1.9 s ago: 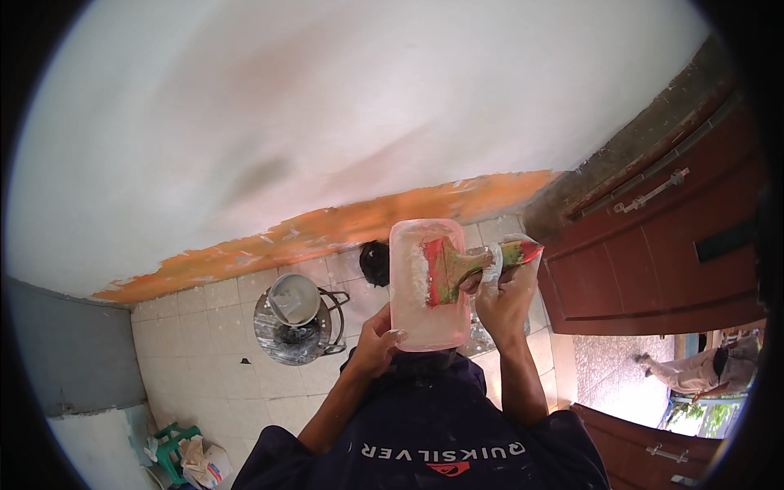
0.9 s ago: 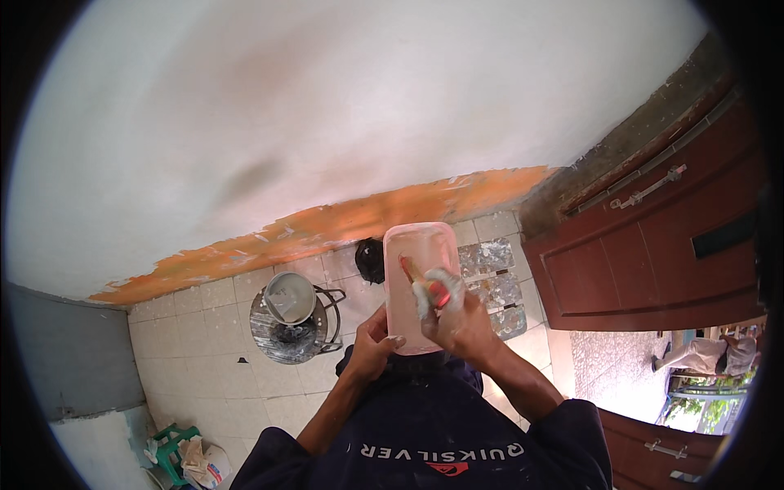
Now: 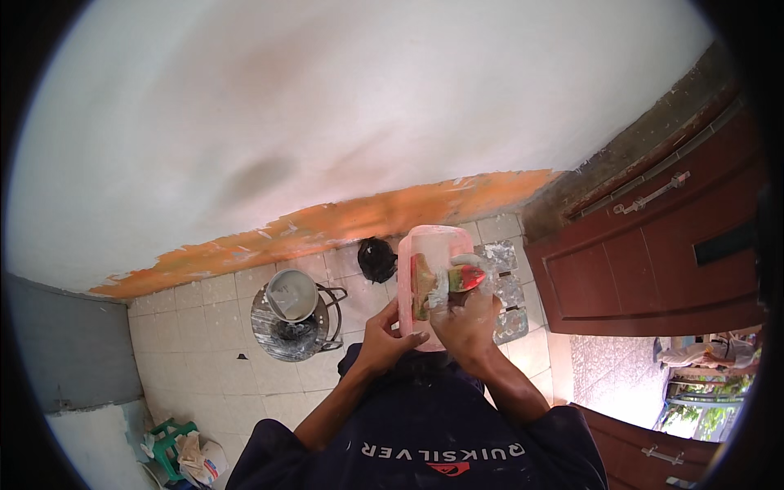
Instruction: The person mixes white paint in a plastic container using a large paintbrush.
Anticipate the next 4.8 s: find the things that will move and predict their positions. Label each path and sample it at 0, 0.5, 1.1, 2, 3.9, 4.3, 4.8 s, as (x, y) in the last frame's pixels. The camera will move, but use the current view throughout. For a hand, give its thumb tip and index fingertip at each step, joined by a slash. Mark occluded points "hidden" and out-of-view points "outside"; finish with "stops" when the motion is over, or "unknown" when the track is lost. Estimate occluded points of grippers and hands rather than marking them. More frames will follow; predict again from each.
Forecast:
large red and green paintbrush: (439, 283) (457, 272) (477, 275) (478, 268) (463, 256) (437, 271) (465, 255)
left hand: (425, 336)/(414, 293) (420, 336)/(413, 296) (410, 335)/(412, 300) stops
right hand: (434, 288)/(447, 269) (471, 261)/(476, 256) (503, 264)/(510, 259) (479, 270)/(490, 260) (464, 264)/(476, 256) (441, 275)/(452, 260) (471, 255)/(483, 251)

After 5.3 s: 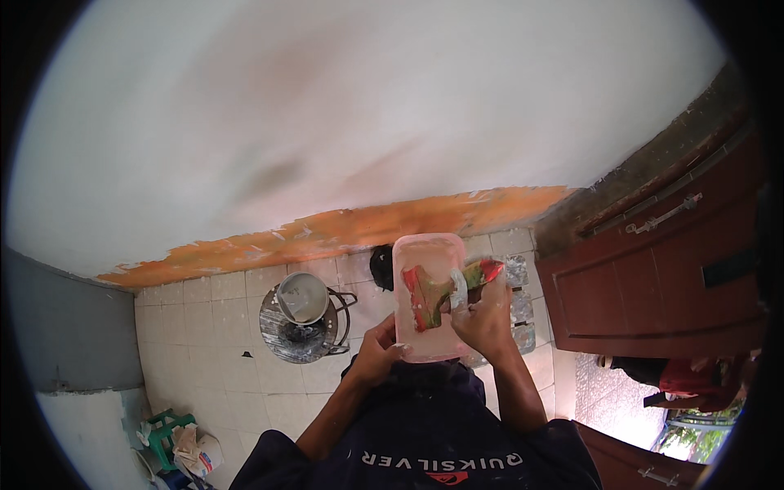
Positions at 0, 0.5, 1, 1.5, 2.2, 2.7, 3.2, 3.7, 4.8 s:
pink plastic paint container: (431, 298) (428, 292) (419, 290) (419, 289) (422, 286) (414, 281) (410, 274) (411, 272) (420, 274)
large red and green paintbrush: (445, 288) (454, 272) (456, 281) (434, 285) (440, 263) (444, 269) (442, 287) (447, 268) (467, 269)
left hand: (412, 349)/(414, 314) (403, 344)/(406, 310) (400, 344)/(401, 306) (399, 344)/(398, 302) (400, 337)/(400, 300) (394, 336)/(395, 298) (397, 327)/(395, 292) (394, 324)/(398, 294) (403, 325)/(404, 293)
right hand: (456, 282)/(463, 277) (457, 267)/(468, 262) (463, 278)/(474, 273) (438, 286)/(449, 277) (449, 259)/(460, 254) (452, 265)/(465, 256) (441, 294)/(453, 271) (455, 268)/(467, 261) (471, 267)/(493, 259)

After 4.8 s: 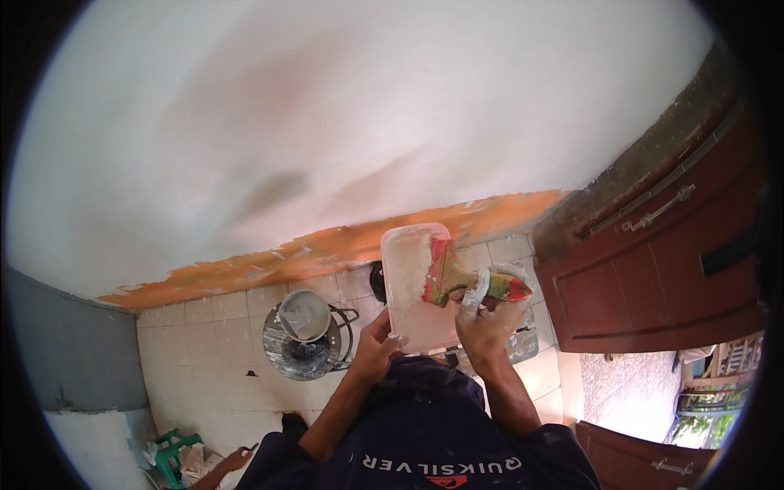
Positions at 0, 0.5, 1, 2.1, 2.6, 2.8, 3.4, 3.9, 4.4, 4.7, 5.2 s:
large red and green paintbrush: (466, 279) (445, 302) (451, 271) (444, 296) (445, 281) (427, 295) (456, 272) (458, 283) (473, 274) (471, 285) (451, 295)
right hand: (469, 277)/(490, 268) (446, 305)/(453, 304) (452, 280)/(466, 265) (447, 292)/(459, 283) (440, 281)/(456, 265) (427, 291)/(442, 282) (458, 271)/(477, 257) (471, 273)/(487, 261) (501, 261)/(509, 255) (474, 281)/(493, 267) (458, 286)/(467, 284)

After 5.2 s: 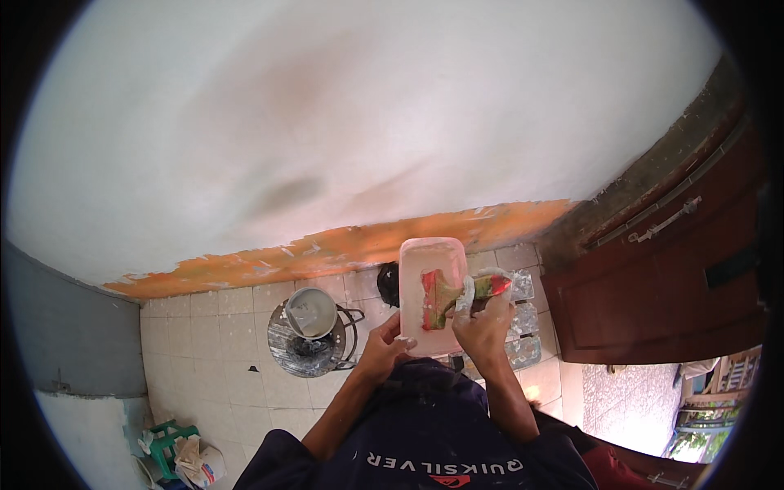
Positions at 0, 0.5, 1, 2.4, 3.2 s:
large red and green paintbrush: (457, 294) (474, 279) (460, 290) (434, 307) (453, 299)
right hand: (464, 286)/(473, 284) (479, 274)/(477, 280) (464, 291)/(472, 289) (437, 307)/(447, 299) (456, 295)/(463, 294)

